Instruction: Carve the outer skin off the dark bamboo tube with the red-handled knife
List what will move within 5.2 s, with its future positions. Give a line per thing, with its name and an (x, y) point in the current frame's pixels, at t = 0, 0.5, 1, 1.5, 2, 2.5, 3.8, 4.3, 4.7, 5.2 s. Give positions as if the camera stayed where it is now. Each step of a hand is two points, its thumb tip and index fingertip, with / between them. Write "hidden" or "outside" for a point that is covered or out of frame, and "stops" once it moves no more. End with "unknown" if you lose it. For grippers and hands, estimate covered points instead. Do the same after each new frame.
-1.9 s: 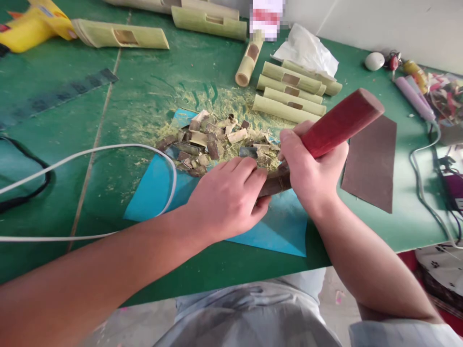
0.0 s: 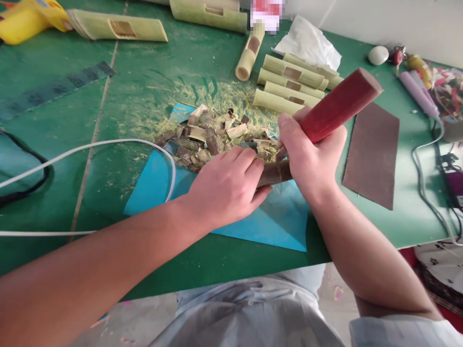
red-handled carving knife: (327, 116) (326, 115) (332, 122) (354, 117) (339, 150) (324, 162) (349, 169) (354, 169) (332, 165) (327, 169)
dark bamboo tube: (265, 174) (265, 176) (267, 178) (270, 179) (268, 183) (259, 185) stops
right hand: (236, 110)/(241, 146) (231, 115)/(242, 148) (235, 121)/(245, 152) (239, 122)/(249, 146) (242, 179)/(244, 169) (238, 189)/(241, 180) (254, 176)/(262, 186) (257, 174)/(262, 184) (236, 192)/(243, 183) (240, 191)/(240, 185)

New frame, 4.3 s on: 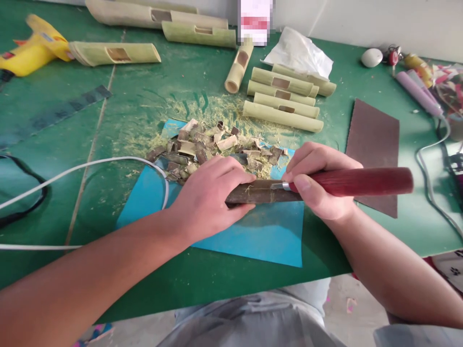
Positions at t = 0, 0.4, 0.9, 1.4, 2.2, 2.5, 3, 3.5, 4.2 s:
red-handled carving knife: (339, 183) (315, 179) (310, 183) (310, 186) (335, 179) (310, 181) (313, 183) (317, 189) (345, 183)
right hand: (239, 189)/(248, 197) (220, 208)/(228, 197) (222, 207)/(224, 200) (221, 201)/(226, 203) (247, 184)/(243, 191) (221, 202)/(226, 198) (221, 201)/(225, 198) (221, 199)/(234, 202) (254, 180)/(257, 193)

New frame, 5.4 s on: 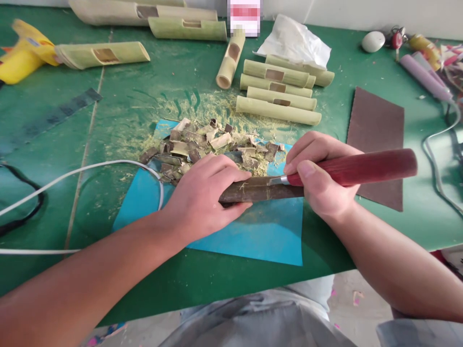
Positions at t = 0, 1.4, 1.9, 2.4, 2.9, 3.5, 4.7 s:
red-handled carving knife: (341, 171) (338, 169) (332, 173) (327, 179) (348, 171) (340, 169) (341, 148)
right hand: (246, 170)/(248, 187) (247, 166)/(246, 186) (239, 169)/(241, 188) (231, 175)/(236, 190) (246, 162)/(247, 181) (229, 159)/(238, 179) (239, 142)/(241, 163)

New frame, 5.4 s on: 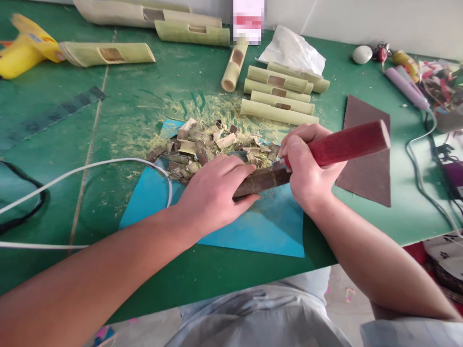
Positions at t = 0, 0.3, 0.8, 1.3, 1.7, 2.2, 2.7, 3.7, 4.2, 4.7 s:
red-handled carving knife: (330, 148) (329, 148) (327, 149) (328, 147) (339, 150) (331, 151) (328, 151) (246, 146) (230, 154) (227, 178)
dark bamboo tube: (258, 181) (256, 181) (256, 181) (255, 181) (258, 181) (256, 182) (255, 182) (272, 185) (254, 187) (254, 190)
left hand: (211, 198)/(209, 176) (210, 197)/(208, 175) (210, 197)/(210, 176) (210, 196)/(210, 176) (209, 197)/(210, 177) (209, 197)/(211, 177) (210, 197)/(209, 176) (200, 160)/(193, 126) (209, 171)/(183, 132) (211, 192)/(170, 105)
right hand: (241, 145)/(244, 165) (241, 140)/(244, 164) (239, 138)/(243, 164) (238, 139)/(243, 165) (247, 140)/(247, 164) (242, 138)/(247, 165) (242, 141)/(243, 163) (221, 171)/(238, 151) (227, 197)/(227, 179) (224, 201)/(226, 183)

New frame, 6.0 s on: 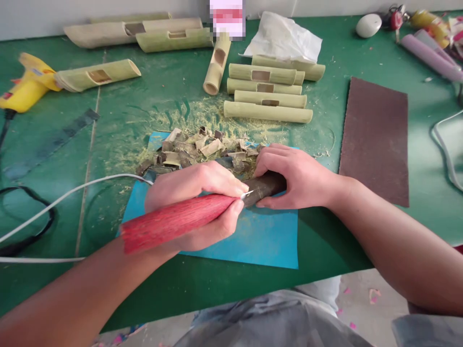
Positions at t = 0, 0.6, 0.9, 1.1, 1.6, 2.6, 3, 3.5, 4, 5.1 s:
red-handled carving knife: (190, 215) (199, 201) (200, 203) (199, 202) (180, 213) (190, 211) (161, 223) (192, 204) (175, 195) (186, 177)
dark bamboo tube: (247, 195) (247, 194) (248, 195) (247, 194) (247, 195) (248, 195) (245, 195) (246, 195) (245, 191) (240, 187)
left hand: (198, 207)/(202, 209) (203, 206)/(203, 196) (200, 201)/(202, 197) (200, 202)/(203, 198) (194, 203)/(195, 207) (198, 201)/(202, 203) (182, 204)/(181, 213) (200, 204)/(199, 196) (182, 186)/(185, 195) (195, 173)/(186, 186)
right hand: (214, 207)/(220, 190) (213, 206)/(219, 189) (214, 206)/(220, 189) (213, 206)/(221, 189) (213, 207)/(221, 190) (213, 206)/(220, 188) (214, 205)/(220, 188) (214, 205)/(220, 189) (216, 203)/(221, 188) (202, 206)/(208, 190)

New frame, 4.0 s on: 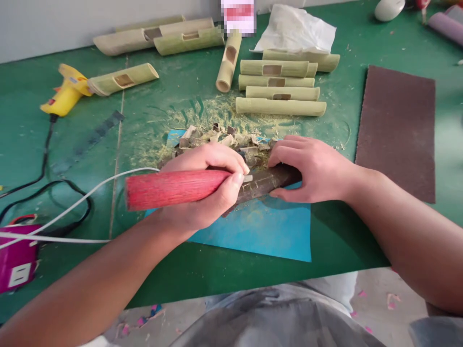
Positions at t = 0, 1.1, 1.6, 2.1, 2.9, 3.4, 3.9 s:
red-handled carving knife: (190, 186) (200, 168) (227, 155) (243, 134) (236, 149) (225, 142) (225, 150)
dark bamboo tube: (257, 185) (252, 181) (260, 177) (262, 170) (258, 173) stops
left hand: (196, 178)/(199, 186) (209, 164)/(200, 178) (214, 154)/(204, 169) (222, 135)/(203, 165) (208, 138)/(190, 166) (199, 129)/(187, 155) (197, 143)/(192, 166)
right hand: (227, 197)/(232, 182) (214, 200)/(219, 184) (208, 192)/(217, 183) (208, 191)/(214, 178) (206, 191)/(211, 180) (206, 192)/(212, 180) (206, 196)/(211, 182)

